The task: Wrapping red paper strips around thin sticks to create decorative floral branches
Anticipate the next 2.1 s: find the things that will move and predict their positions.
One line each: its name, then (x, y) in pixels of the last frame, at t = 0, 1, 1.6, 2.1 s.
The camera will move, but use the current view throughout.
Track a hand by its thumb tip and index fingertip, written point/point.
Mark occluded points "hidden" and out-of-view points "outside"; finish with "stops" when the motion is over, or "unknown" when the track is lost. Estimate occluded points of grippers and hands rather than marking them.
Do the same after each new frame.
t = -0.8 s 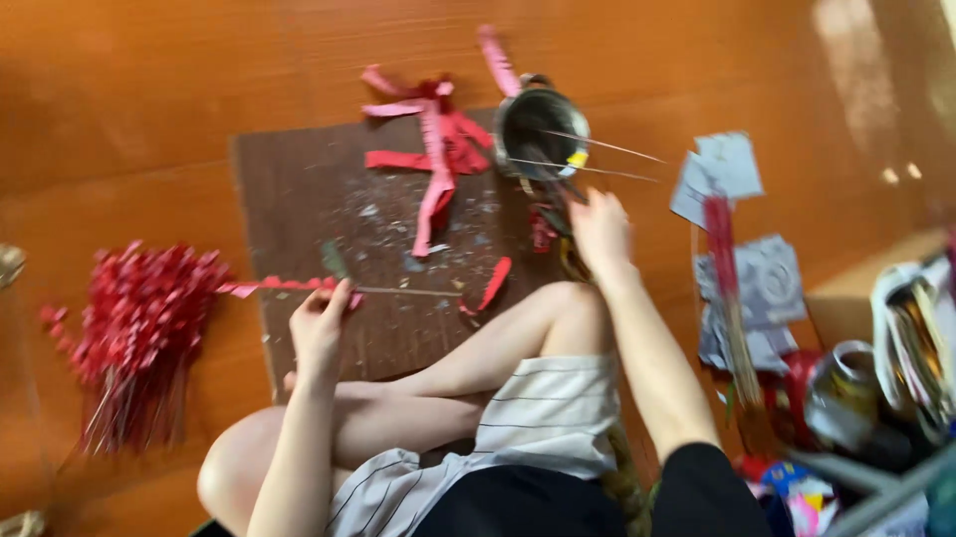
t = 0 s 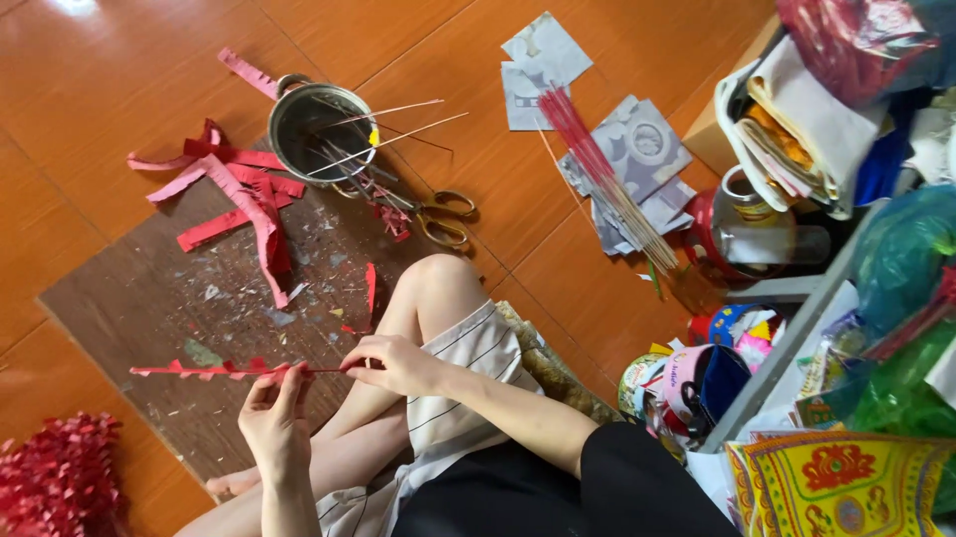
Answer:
thin stick wrapped in red paper: (254, 370) (237, 345) (193, 395) outside
left hand: (293, 371)/(287, 374) (279, 365)/(278, 362) (221, 422)/(225, 412) outside
right hand: (350, 374)/(342, 367) (337, 380)/(332, 374) (275, 430)/(275, 426) (229, 477)/(214, 442)

